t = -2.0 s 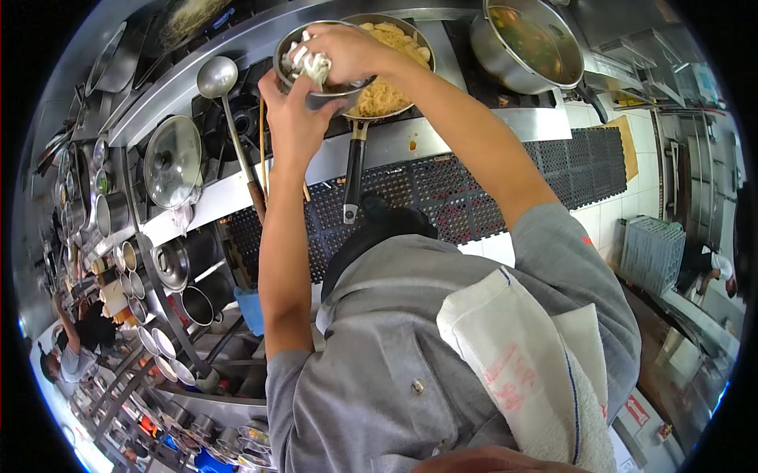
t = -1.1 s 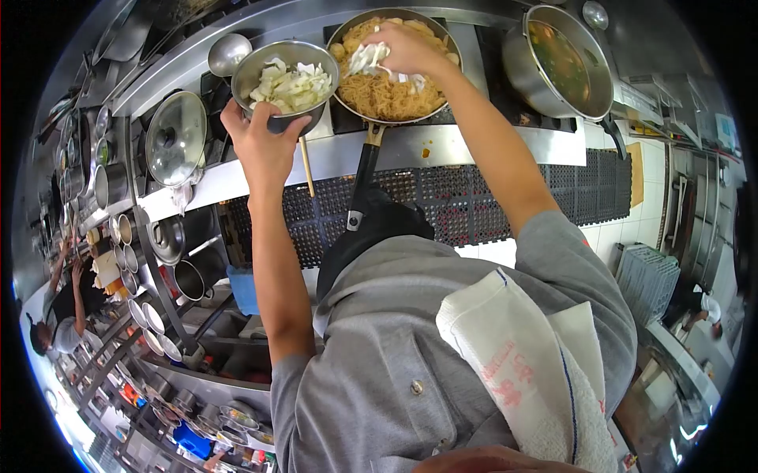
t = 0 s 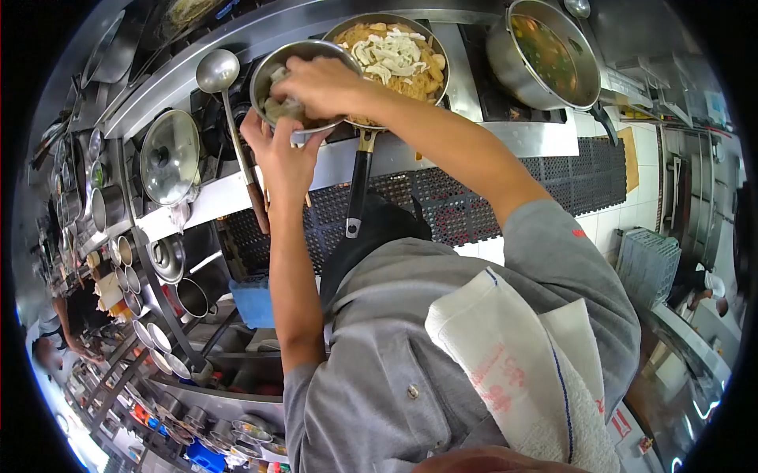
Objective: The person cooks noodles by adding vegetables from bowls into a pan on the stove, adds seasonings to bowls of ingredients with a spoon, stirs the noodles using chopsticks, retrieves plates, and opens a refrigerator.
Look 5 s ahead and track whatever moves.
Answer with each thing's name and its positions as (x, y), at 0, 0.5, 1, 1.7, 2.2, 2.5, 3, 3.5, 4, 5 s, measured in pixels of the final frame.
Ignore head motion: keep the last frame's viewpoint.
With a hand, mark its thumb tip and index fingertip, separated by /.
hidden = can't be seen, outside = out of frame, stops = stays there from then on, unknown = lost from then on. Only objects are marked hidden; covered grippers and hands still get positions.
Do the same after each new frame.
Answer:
steel pot of chopped cabbage: (303, 88) (294, 87) (288, 96) (303, 95) (272, 134) (233, 235) (254, 365) (250, 403) outside outside
handful of chopped cabbage: (282, 85) (354, 33) (372, 53) hidden hidden hidden hidden hidden hidden hidden
handful of chopped cabbage: hidden hidden hidden (292, 54) (371, 38) hidden hidden hidden hidden hidden
left hand: (327, 130)/(301, 122) (314, 125)/(291, 116) (305, 134)/(282, 129) (321, 131)/(299, 122) (297, 174)/(271, 174) (266, 263)/(246, 274) (272, 373)/(269, 386) (279, 407)/(273, 417) outside outside
right hand: (306, 106)/(280, 96) (361, 38)/(342, 26) (380, 47)/(357, 32) (312, 64)/(292, 53) (376, 27)/(371, 23) (376, 65)/(366, 68) (404, 51)/(392, 44) (239, 404)/(238, 418) outside outside

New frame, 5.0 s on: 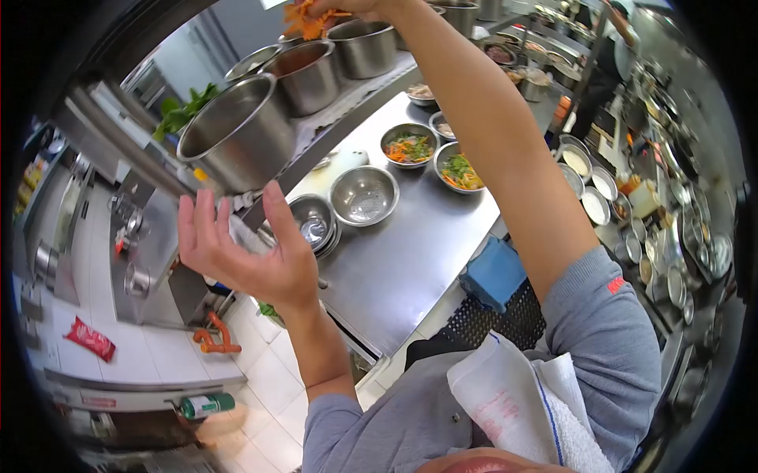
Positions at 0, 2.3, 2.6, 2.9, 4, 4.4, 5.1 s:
handful of shredded carrots: (310, 18) outside stops
handful of chopped green onions: hidden hidden hidden hidden (359, 5) (629, 225) outside
left hand: (268, 187)/(205, 189) (557, 361)/(560, 353) (494, 309)/(492, 299) (447, 278)/(435, 265) (446, 275)/(437, 261) (442, 275)/(433, 264) (590, 371)/(596, 357)
right hand: (312, 15)/(299, 11) outside (623, 403)/(632, 392) (554, 119)/(541, 96) outside (659, 249)/(663, 234) outside

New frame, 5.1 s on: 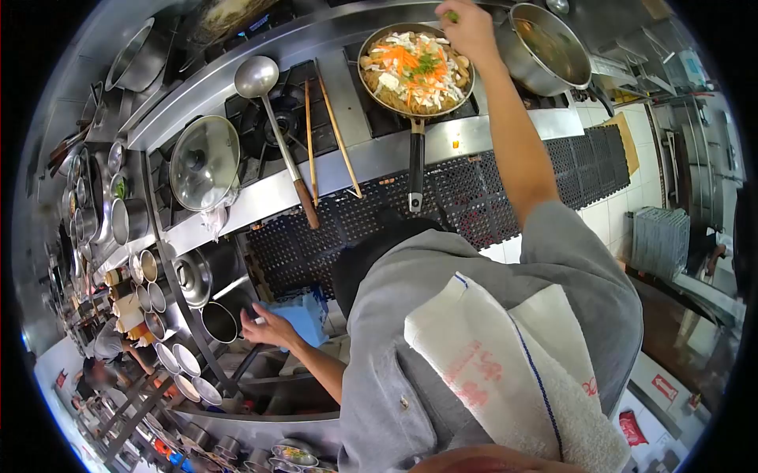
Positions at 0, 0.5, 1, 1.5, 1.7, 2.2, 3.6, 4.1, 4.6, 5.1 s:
glass lid with black knob: (204, 163) (204, 163) (204, 164) (382, 64) (375, 63) (202, 198) (206, 176) stops
long steel ladle with wooden handle: (278, 136) (278, 136) (278, 136) (278, 136) (278, 136) (280, 138) (459, 120) (484, 114) (506, 152) (499, 126)
frying pan of noodles: (416, 70) (416, 70) (416, 70) (416, 70) (416, 70) (416, 70) (415, 70) (414, 84) (419, 85) (414, 49)
left hand: (253, 304)/(241, 310) (196, 151)/(176, 152) (190, 163)/(183, 160) (383, 52)/(375, 36) (367, 50)/(358, 37) (190, 187)/(181, 192) (433, 153)/(427, 159) (444, 176)/(439, 183) (454, 181)/(444, 181) (458, 161)/(447, 155)
right hand: (442, 22)/(435, 13) (426, 57)/(418, 42) (470, 157)/(470, 161) (492, 174)/(493, 177) (505, 191)/(507, 197) (307, 184)/(310, 177) (515, 207)/(514, 176) (536, 219)/(542, 188) (585, 228)/(577, 192) (577, 225)/(576, 187)

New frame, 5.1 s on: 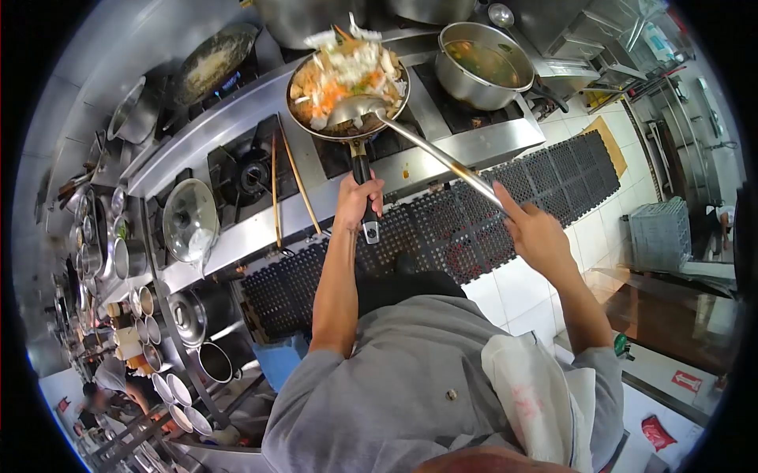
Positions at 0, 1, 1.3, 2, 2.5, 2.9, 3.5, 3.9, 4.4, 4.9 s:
long steel ladle with wooden handle: (424, 144) (404, 113) (409, 157) (402, 135) (401, 113) (416, 150) (414, 140) (419, 146) (426, 152) (410, 140)
frying pan of noodles: (348, 91) (335, 75) (345, 114) (343, 83) (353, 118) (354, 127) (346, 90) (351, 101) (359, 116) (359, 112)
left hand: (382, 184)/(373, 181) (370, 172)/(362, 168) (370, 190)/(363, 189) (368, 175)/(360, 170) (379, 188)/(374, 191) (379, 202)/(369, 201) (375, 183)/(366, 180) (377, 179)/(370, 178) (382, 193)/(374, 191) (381, 185)/(373, 186)
right hand: (516, 223)/(501, 181) (497, 194)/(476, 151) (502, 244)/(491, 201) (492, 229)/(475, 179) (468, 197)/(463, 157) (515, 212)/(495, 173) (510, 229)/(496, 186) (498, 219)/(483, 179) (491, 244)/(486, 205) (475, 213)/(463, 176)

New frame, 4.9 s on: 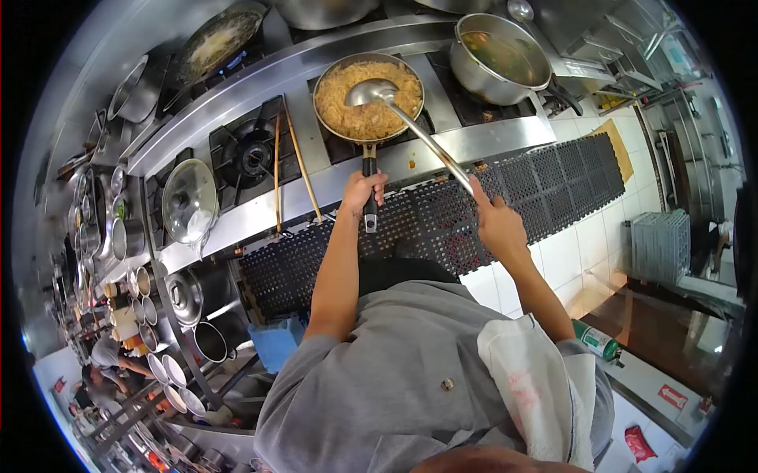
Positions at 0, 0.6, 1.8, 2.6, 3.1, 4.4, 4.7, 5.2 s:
glass lid with black knob: (191, 202) (191, 202) (105, 168) (132, 119) (519, 51) hidden hidden hidden
long steel ladle with wooden handle: (420, 132) (398, 111) (396, 119) stops
left hand: (386, 176)/(379, 176) (315, 234)/(318, 237) (97, 165)/(95, 164) (109, 139)/(102, 129) (530, 41)/(526, 32) (198, 445)/(197, 442) (305, 472)/(307, 471) outside
right hand: (481, 212)/(472, 174) (432, 174)/(436, 145) (336, 176)/(339, 148) (312, 220)/(296, 197) (545, 282)/(554, 271) (312, 217)/(321, 208) (244, 365)/(237, 362) (230, 344)/(226, 340)

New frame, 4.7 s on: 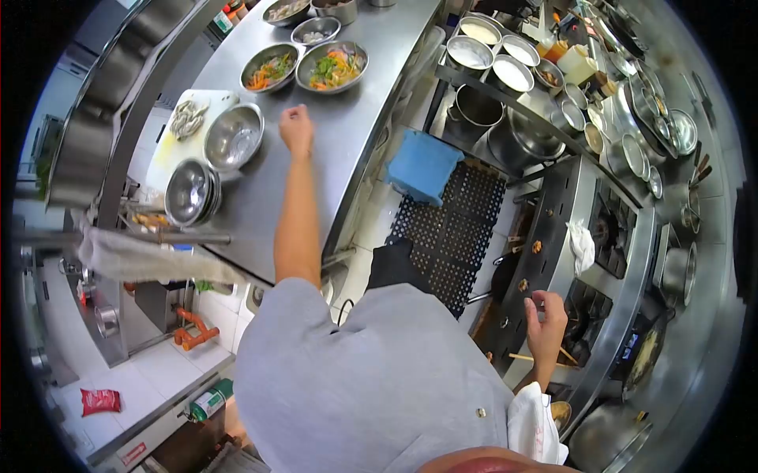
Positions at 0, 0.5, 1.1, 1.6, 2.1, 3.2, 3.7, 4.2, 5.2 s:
small steel bowl of pale meat pieces: (315, 32) (320, 28) (450, 25) (581, 134) (584, 126) (585, 283) (577, 279) (574, 276) (602, 243)
pair of long wooden chopsticks: (566, 355) (566, 355) (566, 355) (566, 355) (566, 355) (566, 355) (566, 355) (558, 356) (592, 354)
left hand: (299, 107)/(298, 109) (313, 39)/(314, 41) (407, 48)/(418, 39) (544, 150)/(553, 141) (562, 126)/(559, 120) (584, 265)/(583, 270) (573, 259)/(573, 266) (583, 257)/(582, 252) (593, 224)/(592, 222)
right hand: (530, 302)/(537, 297) (539, 273)/(544, 272) (636, 304)/(628, 300) (658, 339)/(659, 338) (658, 336)/(660, 332) (505, 318)/(500, 322) (505, 318)/(500, 322) (534, 336)/(529, 341) (584, 328)/(588, 330)

